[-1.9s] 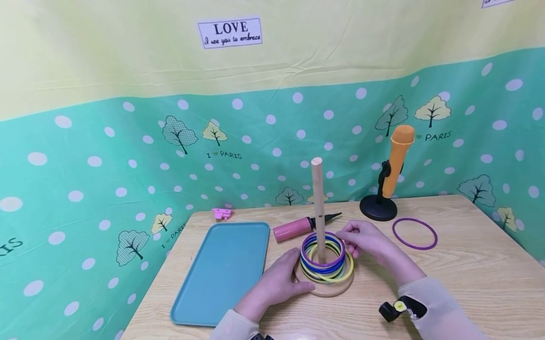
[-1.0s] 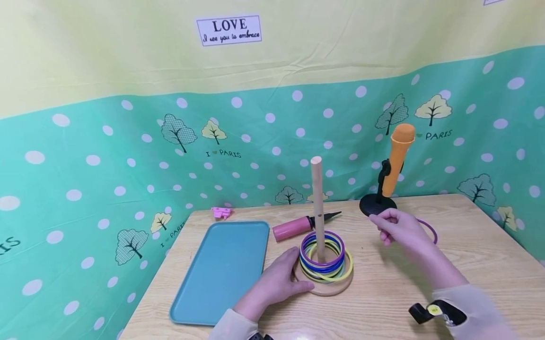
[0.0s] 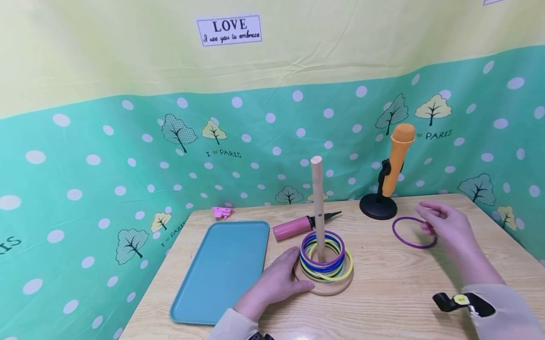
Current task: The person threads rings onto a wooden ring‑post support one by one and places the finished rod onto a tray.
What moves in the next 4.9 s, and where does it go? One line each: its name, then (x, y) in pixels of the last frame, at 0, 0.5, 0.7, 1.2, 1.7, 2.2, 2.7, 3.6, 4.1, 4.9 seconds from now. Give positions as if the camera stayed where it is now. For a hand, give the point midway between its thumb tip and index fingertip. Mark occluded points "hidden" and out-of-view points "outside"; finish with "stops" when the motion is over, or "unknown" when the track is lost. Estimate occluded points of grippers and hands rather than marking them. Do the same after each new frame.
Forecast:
right hand: (417, 206) (436, 213) (439, 217) (440, 224) (437, 227) (437, 231) stops

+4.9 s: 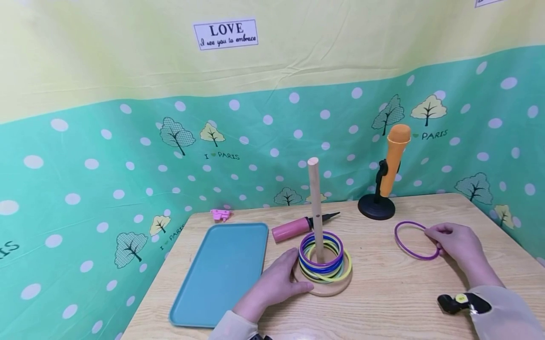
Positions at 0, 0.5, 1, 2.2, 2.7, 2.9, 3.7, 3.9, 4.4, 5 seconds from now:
purple plastic ring: (417, 240) (414, 235) (406, 228) (393, 213) (385, 201) (380, 196) (352, 181) (346, 178) (325, 179) (319, 195)
right hand: (432, 233) (429, 227) (419, 217) (407, 200) (400, 188) (395, 182) (368, 163) (360, 162) (340, 162) (332, 180)

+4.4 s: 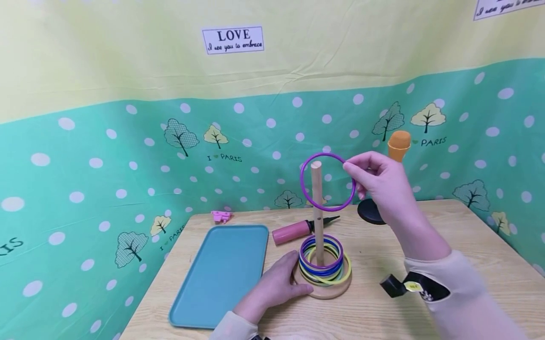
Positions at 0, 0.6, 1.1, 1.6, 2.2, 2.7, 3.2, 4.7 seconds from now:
purple plastic ring: (328, 181) (321, 198) (319, 216) (322, 236) (320, 248) stops
right hand: (342, 166) (334, 182) (330, 202) (330, 221) (326, 232) (328, 236) (329, 237) (314, 223)

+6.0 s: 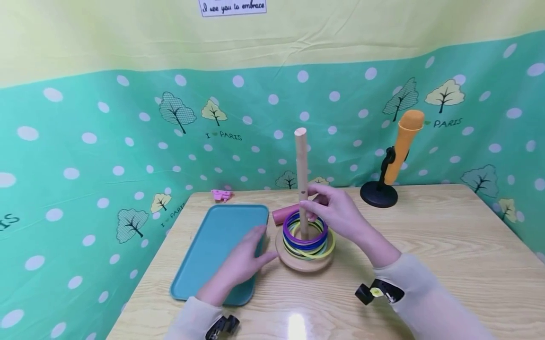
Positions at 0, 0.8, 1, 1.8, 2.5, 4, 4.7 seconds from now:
purple plastic ring: (305, 228) (277, 225) (271, 225) (254, 225) (235, 226) stops
wooden ring post with stacked colored rings: (305, 233) (277, 231) (271, 231) (253, 230) (234, 232) stops
left hand: (267, 240) (205, 235) (194, 237) (183, 247) (184, 248) (185, 248) (204, 239)
right hand: (297, 200) (265, 196) (256, 196) (235, 196) (214, 198) (209, 202) (248, 207)

